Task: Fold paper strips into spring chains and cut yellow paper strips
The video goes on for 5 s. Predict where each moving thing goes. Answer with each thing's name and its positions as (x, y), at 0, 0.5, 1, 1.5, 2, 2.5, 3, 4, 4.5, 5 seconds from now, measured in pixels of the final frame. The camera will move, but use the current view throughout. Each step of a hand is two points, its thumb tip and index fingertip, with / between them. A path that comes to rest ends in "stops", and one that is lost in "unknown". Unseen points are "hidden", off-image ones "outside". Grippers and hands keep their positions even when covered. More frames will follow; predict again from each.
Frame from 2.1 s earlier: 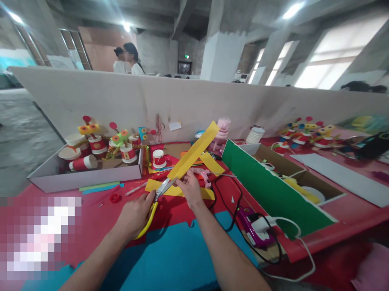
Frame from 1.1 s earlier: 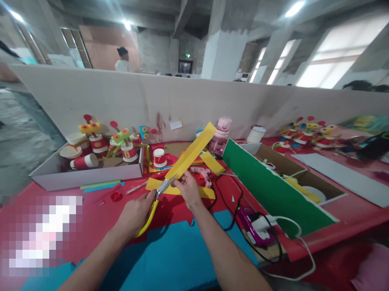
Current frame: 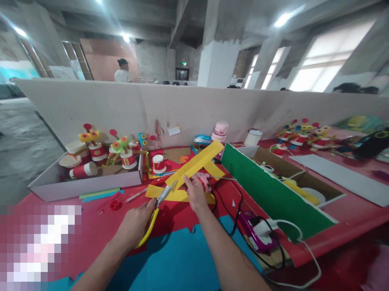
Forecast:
long yellow paper strip: (196, 164) (198, 162) (196, 163) (195, 162) (195, 162) (195, 163) (192, 163) (189, 168) stops
right hand: (184, 175)/(182, 173) (183, 177)/(183, 174) (180, 181)/(180, 175) (179, 181)/(179, 177) (179, 181)/(179, 176) (179, 181)/(179, 176) (175, 186)/(175, 181) (183, 178)/(182, 173) (178, 182)/(178, 176) (178, 182)/(178, 177)

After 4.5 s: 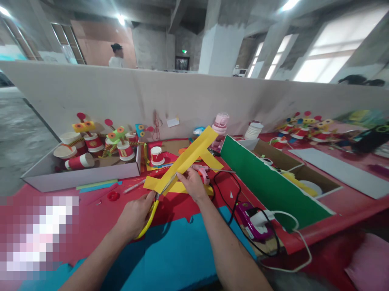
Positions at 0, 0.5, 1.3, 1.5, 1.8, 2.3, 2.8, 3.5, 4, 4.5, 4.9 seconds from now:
long yellow paper strip: (188, 158) (188, 158) (185, 160) (183, 161) (182, 162) (182, 163) (182, 163) (178, 165) stops
left hand: (149, 207)/(156, 197) (151, 208)/(155, 198) (150, 209)/(154, 200) (149, 209)/(154, 201) (147, 210)/(152, 200) (147, 211)/(154, 197) (149, 212)/(152, 206) (149, 210)/(154, 201) (148, 210)/(155, 196) (149, 208)/(155, 192) (148, 209)/(155, 191)

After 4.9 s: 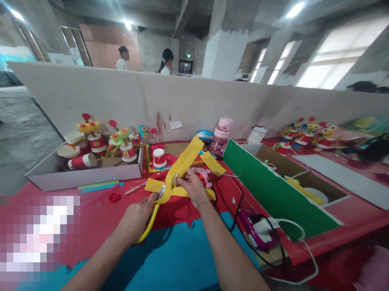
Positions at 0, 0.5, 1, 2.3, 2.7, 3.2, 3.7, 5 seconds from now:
long yellow paper strip: (181, 167) (180, 167) (181, 168) (177, 171) (176, 172) (175, 172) (174, 175) (172, 177)
right hand: (176, 179)/(177, 171) (176, 179)/(177, 170) (183, 173)/(185, 164) (177, 178)/(178, 168) (177, 178)/(178, 169) (178, 177)/(178, 168) (180, 175)/(181, 167) (177, 178)/(178, 169)

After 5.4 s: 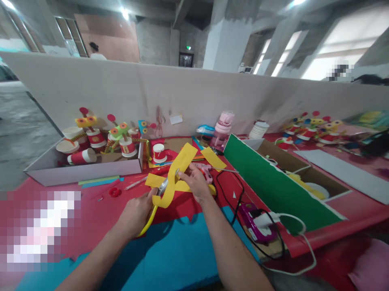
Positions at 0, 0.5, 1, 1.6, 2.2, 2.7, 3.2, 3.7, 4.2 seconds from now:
long yellow paper strip: (171, 174) (169, 176) (168, 178) (172, 179) (167, 181) (165, 182) (167, 183) (168, 185) (171, 197)

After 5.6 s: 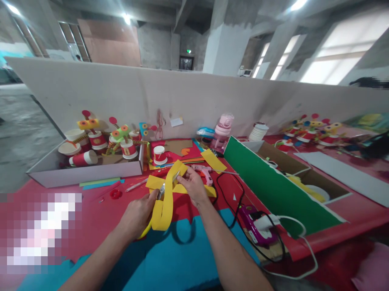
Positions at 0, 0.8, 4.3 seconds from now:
long yellow paper strip: (168, 202) (169, 205) (146, 221)

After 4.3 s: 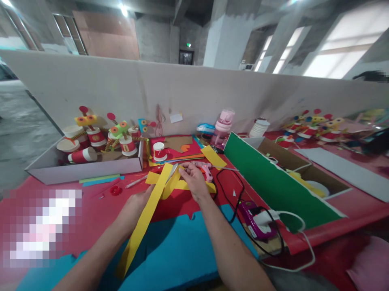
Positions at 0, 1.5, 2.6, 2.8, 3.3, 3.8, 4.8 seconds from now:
yellow-handled scissors: (159, 192) (117, 200) stops
long yellow paper strip: (146, 217) (154, 192) (160, 196) (157, 195) (162, 200) stops
narrow yellow paper strip: (171, 184) (186, 128) (177, 164) stops
left hand: (153, 203)/(156, 188) (145, 211)/(148, 201) (157, 199)/(161, 198) (154, 201)/(157, 200) (156, 202)/(159, 201) (155, 203)/(158, 201) (156, 200)/(156, 204)
right hand: (180, 168)/(180, 167) (202, 116)/(207, 116) (164, 184)/(163, 183) (152, 195)/(153, 192) (165, 187)/(162, 188) (165, 201)/(159, 199) (162, 202)/(163, 201)

